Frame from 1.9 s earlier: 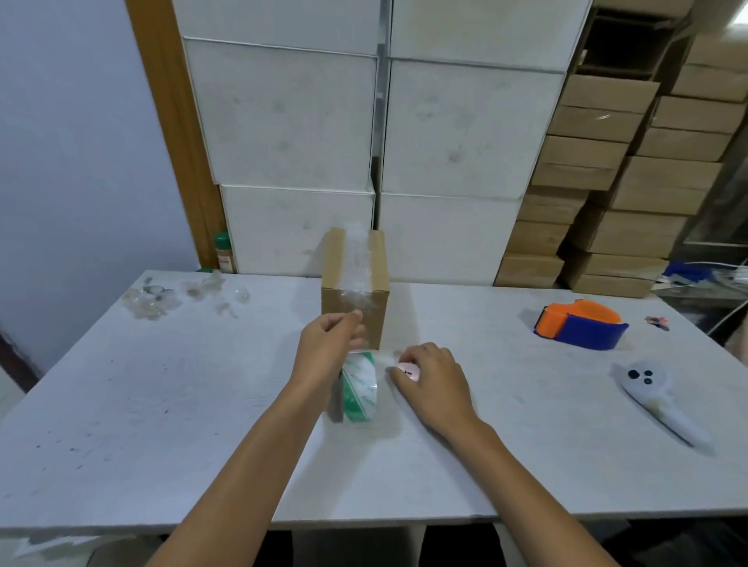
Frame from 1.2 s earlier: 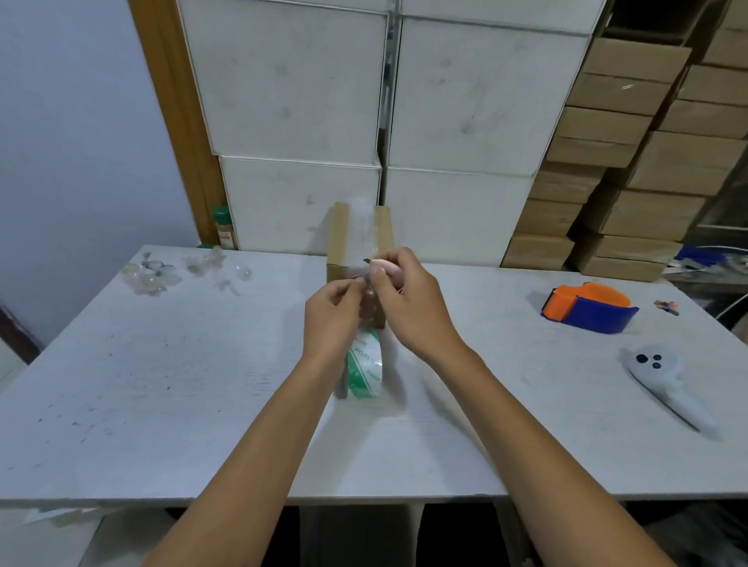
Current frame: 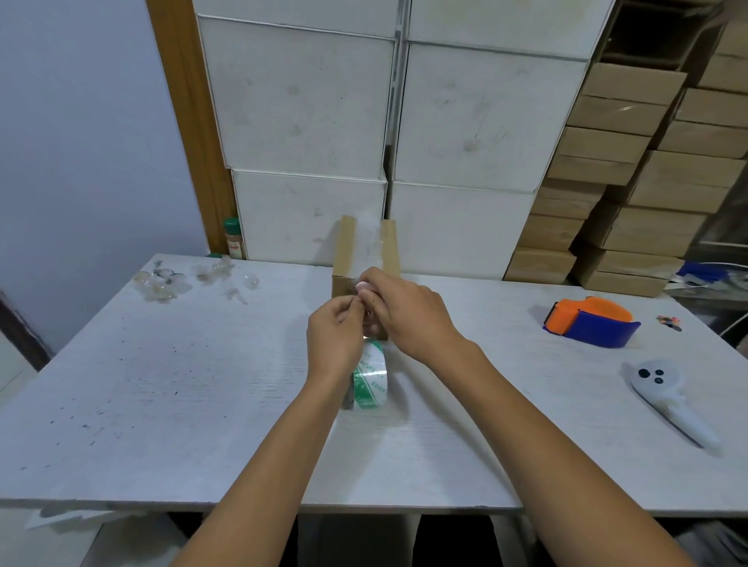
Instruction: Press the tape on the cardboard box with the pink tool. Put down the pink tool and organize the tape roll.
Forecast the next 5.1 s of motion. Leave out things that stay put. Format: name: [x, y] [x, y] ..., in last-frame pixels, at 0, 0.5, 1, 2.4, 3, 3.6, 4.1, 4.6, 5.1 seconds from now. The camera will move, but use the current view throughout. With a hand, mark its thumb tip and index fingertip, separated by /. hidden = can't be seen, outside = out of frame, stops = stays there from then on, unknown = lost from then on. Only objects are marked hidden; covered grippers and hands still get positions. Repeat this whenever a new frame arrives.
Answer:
clear tape roll with green and white core: [369, 375] [369, 375] [369, 375] [368, 382] [342, 382] [271, 353] [271, 348] [253, 353] [279, 368]
small pink oval cutter: [365, 288] [366, 290] [388, 308] hidden [429, 354] stops
left hand: [358, 299]/[374, 310] [359, 297]/[373, 305] [357, 299]/[367, 302] [365, 314]/[358, 308] [307, 323]/[312, 325] [217, 383]/[226, 381] [216, 381]/[210, 370] [212, 379]/[198, 365] [212, 358]/[202, 327]
right hand: [366, 287]/[365, 292] [367, 291]/[376, 293] [388, 306]/[397, 306] [371, 334]/[376, 335] [342, 337]/[346, 325] [234, 363]/[238, 353] [227, 358]/[239, 341] [247, 346]/[256, 327] [336, 300]/[338, 290]

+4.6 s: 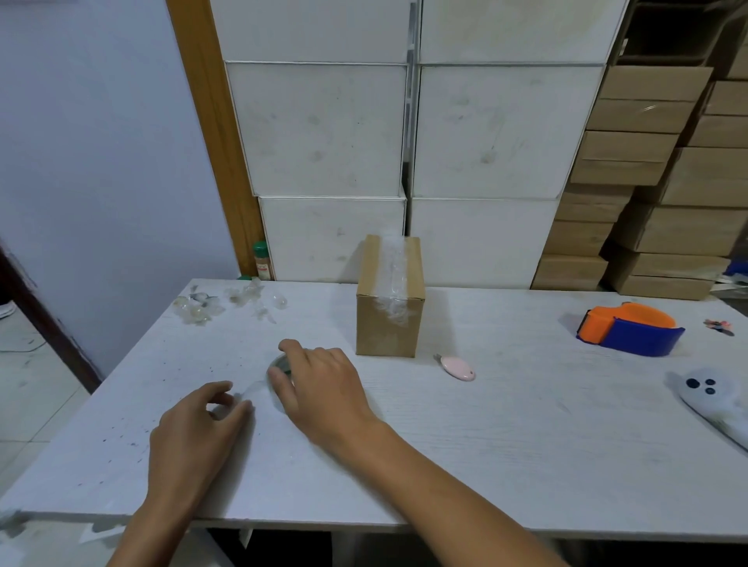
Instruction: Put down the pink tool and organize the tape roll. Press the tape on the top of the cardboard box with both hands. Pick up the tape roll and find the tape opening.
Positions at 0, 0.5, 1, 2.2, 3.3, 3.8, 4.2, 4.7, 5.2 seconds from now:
clear tape roll with green and white core: [284, 372] [309, 386] [309, 386] [309, 386] [279, 390] [268, 392] [277, 386] [348, 378] [400, 385]
left hand: [246, 398]/[233, 384] [246, 377]/[236, 348] [380, 308]/[385, 275] [377, 308]/[381, 289] [258, 340]/[277, 346] [258, 379]/[263, 375] [261, 370]/[269, 369] [340, 338]/[345, 326] [401, 336]/[403, 323]
right hand: [278, 364]/[286, 346] [361, 317]/[363, 307] [399, 307]/[400, 289] [403, 305]/[404, 290] [278, 365]/[280, 352] [267, 379]/[274, 357] [269, 385]/[277, 350] [342, 367]/[348, 337] [398, 362]/[395, 341]

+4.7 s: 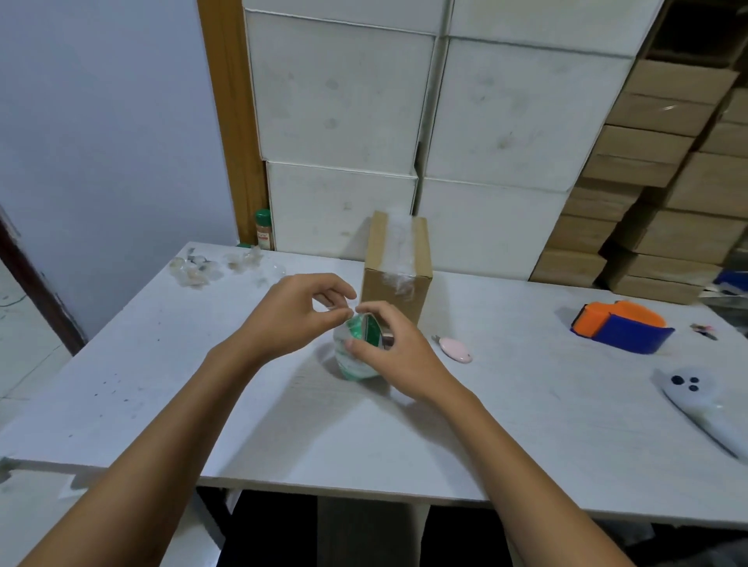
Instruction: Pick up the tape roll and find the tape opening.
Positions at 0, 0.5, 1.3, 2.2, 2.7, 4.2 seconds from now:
clear tape roll with green and white core: [359, 347] [397, 356] [400, 357] [394, 354] [396, 356] [387, 364]
left hand: [347, 310]/[352, 299] [408, 312]/[411, 300] [404, 318]/[409, 305] [394, 315]/[400, 311] [391, 319]/[397, 309] [364, 327]/[377, 322]
right hand: [347, 338]/[354, 310] [404, 338]/[401, 318] [415, 312]/[405, 325] [414, 320]/[409, 324] [411, 321]/[407, 329] [379, 341]/[385, 315]

